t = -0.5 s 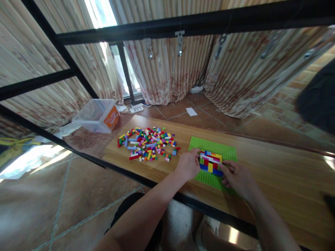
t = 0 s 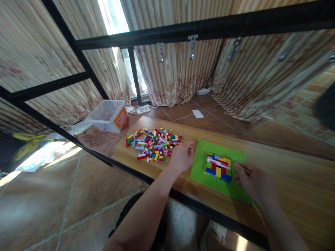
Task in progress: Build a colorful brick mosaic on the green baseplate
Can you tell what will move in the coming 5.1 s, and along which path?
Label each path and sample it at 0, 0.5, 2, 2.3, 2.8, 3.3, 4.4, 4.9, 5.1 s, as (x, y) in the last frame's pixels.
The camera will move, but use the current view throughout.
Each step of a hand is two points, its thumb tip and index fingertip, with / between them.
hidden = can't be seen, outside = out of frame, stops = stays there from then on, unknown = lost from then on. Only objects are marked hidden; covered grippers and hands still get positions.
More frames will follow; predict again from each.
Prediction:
light blue brick: hidden hidden (195, 149) (199, 152) (194, 160) (182, 155) stops
left hand: (190, 151)/(194, 145) (156, 137)/(159, 133) (192, 153)/(192, 154) (203, 155)/(202, 158) (201, 153)/(200, 158) (180, 146)/(182, 144) (185, 150)/(189, 147) (171, 148)/(174, 145) (170, 147)/(173, 144)
right hand: (234, 165)/(233, 168) (231, 161)/(229, 163) (202, 150)/(199, 151) (204, 153)/(200, 152) (202, 153)/(197, 153) (187, 156)/(182, 156) (188, 147)/(185, 152) (177, 149)/(176, 150) (182, 146)/(181, 143)

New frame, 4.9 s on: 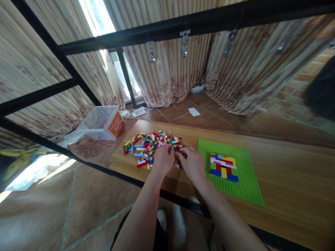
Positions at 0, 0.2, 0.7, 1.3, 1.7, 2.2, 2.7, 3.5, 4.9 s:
left hand: (172, 151)/(174, 147) (171, 151)/(173, 147) (174, 152)/(176, 149) (178, 149)/(182, 143) (180, 150)/(183, 143) (180, 152)/(184, 153) (173, 153)/(178, 148) (177, 152)/(182, 155) (170, 140)/(173, 139)
right hand: (178, 152)/(177, 153) (182, 148)/(181, 144) (181, 150)/(180, 146) (185, 148)/(185, 144) (185, 146)/(182, 145) (186, 148)/(182, 148) (186, 145)/(184, 146) (182, 149)/(180, 150) (188, 152)/(184, 152)

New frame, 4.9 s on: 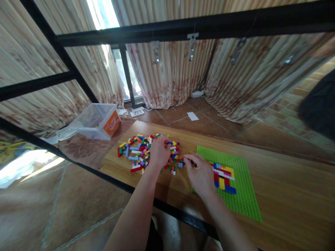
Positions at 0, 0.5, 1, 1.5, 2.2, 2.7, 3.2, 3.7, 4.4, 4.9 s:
dark green brick: (121, 150) (121, 150) (121, 150) (121, 150) hidden hidden hidden hidden (181, 155) (223, 159)
left hand: (168, 145)/(171, 144) (191, 153)/(189, 153) (175, 154)/(177, 155) (159, 147)/(163, 145) (120, 153)/(118, 146) (119, 157)/(121, 149) (124, 158)/(126, 149) (144, 148)/(144, 146) (172, 151)/(172, 152) (149, 150)/(151, 147)
right hand: (186, 159)/(182, 159) (189, 153)/(187, 153) (183, 160)/(181, 161) (180, 160)/(178, 159) (180, 163)/(178, 163) (181, 163)/(178, 163) (181, 163)/(178, 162) (174, 164)/(171, 160) (187, 159)/(181, 153) (227, 161)/(221, 157)

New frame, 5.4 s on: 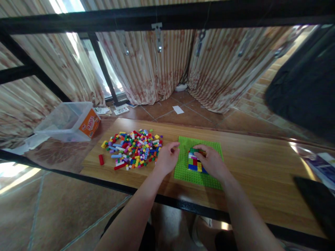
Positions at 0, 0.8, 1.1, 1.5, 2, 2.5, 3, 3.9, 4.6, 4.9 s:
left hand: (177, 150)/(182, 145) (188, 148)/(189, 142) (190, 148)/(189, 142) (190, 149)/(191, 146) (172, 148)/(173, 148) (145, 138)/(146, 129) (147, 137)/(149, 134) (149, 136)/(152, 133) (190, 144)/(189, 141) (188, 146)/(187, 144)
right hand: (195, 152)/(192, 150) (195, 152)/(191, 150) (194, 152)/(191, 150) (194, 153)/(191, 150) (193, 153)/(192, 151) (193, 152)/(192, 152) (194, 153)/(193, 152) (194, 151)/(193, 150) (188, 148)/(186, 142) (186, 148)/(182, 144)

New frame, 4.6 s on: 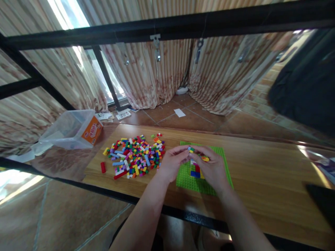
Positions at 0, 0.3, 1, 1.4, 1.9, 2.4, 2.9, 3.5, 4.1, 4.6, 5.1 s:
lavender brick: (189, 149) (186, 151) (151, 141) (149, 144) hidden hidden hidden hidden hidden hidden hidden
small lime green brick: (192, 151) (189, 151) (171, 161) (162, 149) (153, 136) stops
orange brick: hidden hidden hidden hidden (156, 136) (154, 136) (218, 149) (207, 156) (201, 156) (201, 157) (203, 159)
left hand: (192, 152)/(191, 148) (190, 153)/(189, 151) (151, 140)/(152, 140) (147, 143)/(151, 142) (141, 150)/(145, 157) (139, 151)/(143, 155) (175, 154)/(180, 153) (193, 158)/(196, 154) (194, 158)/(197, 154) (193, 158)/(197, 156) (206, 163)/(203, 150)
right hand: (191, 155)/(188, 148) (188, 155)/(184, 151) (170, 163)/(167, 163) (164, 160)/(160, 159) (159, 143)/(160, 141) (153, 138)/(151, 136) (212, 152)/(212, 150) (211, 155)/(205, 154) (202, 154)/(197, 156) (202, 155)/(198, 156) (226, 148)/(217, 151)

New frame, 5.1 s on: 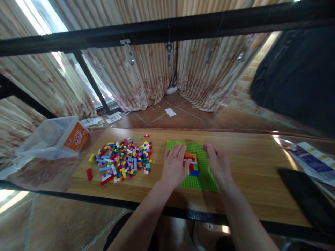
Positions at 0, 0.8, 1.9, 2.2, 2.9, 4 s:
left hand: (190, 160)/(188, 148) (203, 177)/(191, 154) (127, 163)/(132, 159) (130, 158)/(133, 158) (129, 164)/(134, 161) (177, 155)/(173, 148)
right hand: (208, 144)/(201, 147) (196, 148)/(193, 149) (198, 145)/(196, 145) (197, 145)/(194, 145) (196, 145)/(192, 146) (176, 154)/(172, 150)

